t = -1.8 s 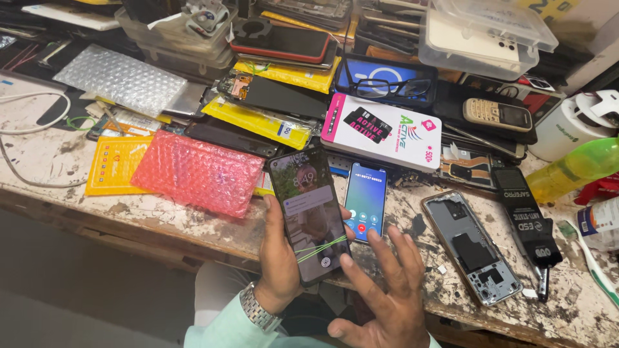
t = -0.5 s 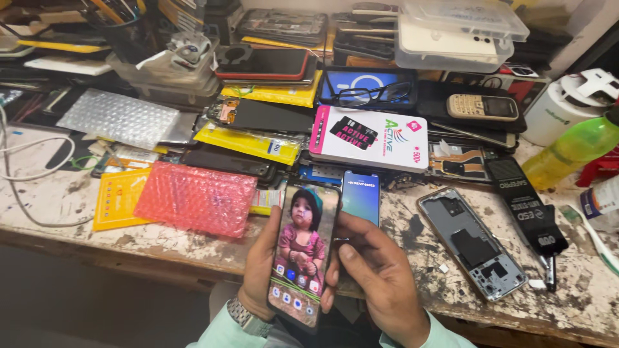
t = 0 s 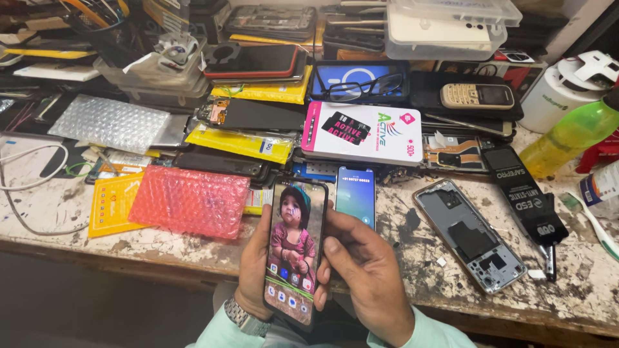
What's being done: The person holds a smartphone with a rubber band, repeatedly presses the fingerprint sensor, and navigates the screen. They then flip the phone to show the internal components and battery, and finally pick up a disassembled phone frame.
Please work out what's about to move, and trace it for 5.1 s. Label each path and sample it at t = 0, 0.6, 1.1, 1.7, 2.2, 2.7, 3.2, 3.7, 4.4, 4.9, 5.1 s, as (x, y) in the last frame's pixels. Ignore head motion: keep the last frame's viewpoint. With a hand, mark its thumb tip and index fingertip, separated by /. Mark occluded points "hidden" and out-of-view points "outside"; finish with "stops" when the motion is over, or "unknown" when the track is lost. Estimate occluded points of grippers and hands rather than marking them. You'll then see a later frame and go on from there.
black smartphone with green rubber band: (295, 251) (296, 253) (296, 252) (298, 251) (302, 250) (291, 225) (288, 226) (287, 225) (298, 231) stops
left hand: (264, 209)/(325, 227) (265, 209)/(327, 229) (263, 209)/(326, 229) (263, 211)/(326, 220) (265, 211)/(329, 225) (246, 214)/(310, 203) (242, 216)/(308, 206) (241, 217)/(307, 206) (256, 224)/(305, 205) (254, 227)/(291, 201) (254, 223)/(302, 207)
right hand: (332, 244)/(319, 217) (331, 246)/(319, 217) (331, 245)/(320, 214) (334, 241)/(324, 212) (339, 237)/(326, 211) (332, 307)/(335, 265) (308, 324)/(312, 267) (316, 323)/(326, 260) (272, 298)/(288, 215) (291, 285)/(308, 217) (294, 285)/(315, 216)

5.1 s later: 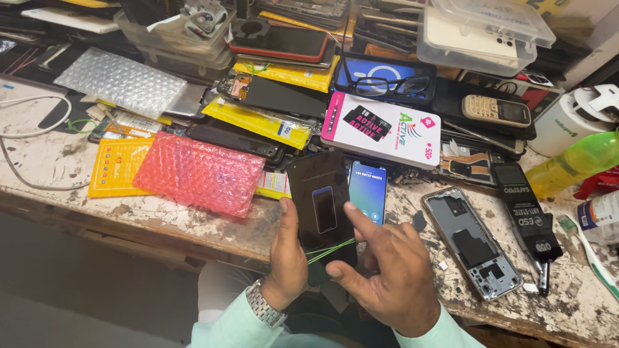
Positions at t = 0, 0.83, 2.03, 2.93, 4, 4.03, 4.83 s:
left hand: (281, 201)/(328, 192) (275, 198)/(341, 198) (277, 196)/(342, 197) (270, 197)/(336, 193) stops
right hand: (323, 267)/(351, 202) (315, 297)/(330, 236) (314, 307)/(330, 244) (329, 312)/(342, 255) (326, 317)/(338, 256) (325, 318)/(339, 256) (334, 321)/(355, 249)

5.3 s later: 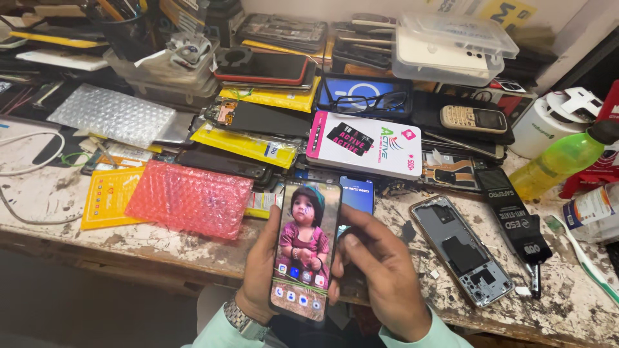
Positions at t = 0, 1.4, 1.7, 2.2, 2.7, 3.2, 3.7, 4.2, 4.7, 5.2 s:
black smartphone with green rubber band: (305, 250) (303, 249) (304, 248) (304, 248) (308, 245) (306, 246) (306, 246) (307, 240) (288, 231) (288, 231)
left hand: (270, 208)/(334, 243) (273, 206)/(330, 225) (273, 206)/(330, 231) (273, 206)/(331, 220) (270, 209)/(335, 225) (267, 210)/(330, 221) (268, 210)/(330, 221) (266, 213)/(329, 221) (241, 222)/(302, 200) (243, 222)/(308, 211)
right hand: (350, 241)/(335, 213) (338, 237)/(330, 206) (339, 236)/(326, 207) (339, 237)/(328, 207) (343, 231)/(334, 207) (340, 233)/(328, 206) (340, 233)/(328, 206) (350, 233)/(342, 200) (308, 333)/(314, 274) (307, 332)/(311, 274)

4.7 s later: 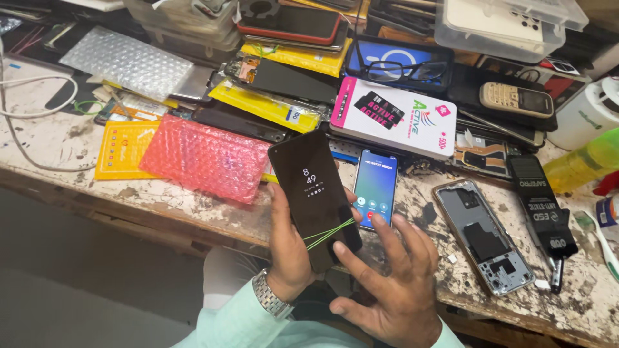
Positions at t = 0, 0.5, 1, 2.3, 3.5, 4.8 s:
left hand: (266, 186)/(332, 170) (267, 186)/(337, 182) (267, 188)/(335, 181) (267, 188)/(335, 181) (268, 184)/(334, 173) (270, 187)/(332, 170)
right hand: (329, 306)/(339, 248) (327, 305)/(335, 248) (330, 308)/(341, 246) (334, 309)/(353, 236) (332, 307)/(347, 237) (328, 311)/(351, 242)

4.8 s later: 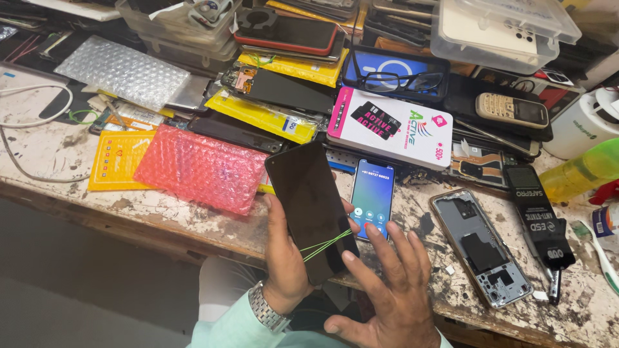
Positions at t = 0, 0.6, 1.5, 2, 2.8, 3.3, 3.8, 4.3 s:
black smartphone with green rubber band: (310, 212) (316, 216) (325, 238) (325, 238) (326, 238) (323, 238) (325, 238) (306, 212)
left hand: (265, 199)/(328, 181) (271, 185)/(345, 185) (296, 189)/(361, 212) (295, 190)/(361, 212) (296, 188)/(361, 210) (292, 190)/(357, 216) (293, 192)/(359, 216) (254, 197)/(328, 189)
right hand: (324, 326)/(347, 254) (369, 300)/(376, 249) (365, 236)/(356, 196) (365, 237)/(357, 196) (366, 234)/(356, 196) (365, 233)/(354, 197) (367, 233)/(356, 196) (370, 285)/(386, 235)

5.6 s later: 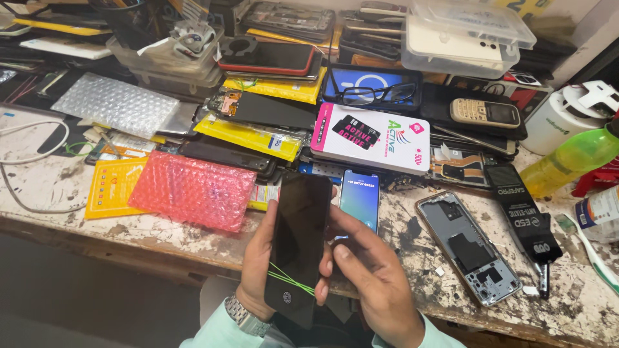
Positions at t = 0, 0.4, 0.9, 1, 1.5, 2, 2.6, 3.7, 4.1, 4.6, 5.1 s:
black smartphone with green rubber band: (298, 248) (301, 252) (295, 227) stops
left hand: (269, 201)/(329, 210) (271, 206)/(333, 209) (250, 206)/(315, 206) (243, 208)/(313, 209) (248, 217)/(312, 206) stops
right hand: (341, 250)/(328, 213) (338, 243)/(325, 213) (351, 266)/(368, 222) (329, 302)/(347, 247) (314, 328)/(317, 271) (317, 328)/(322, 266) (316, 328)/(318, 269) (318, 332)/(327, 266) (315, 332)/(318, 268) (319, 332)/(330, 262) (317, 330)/(323, 269)

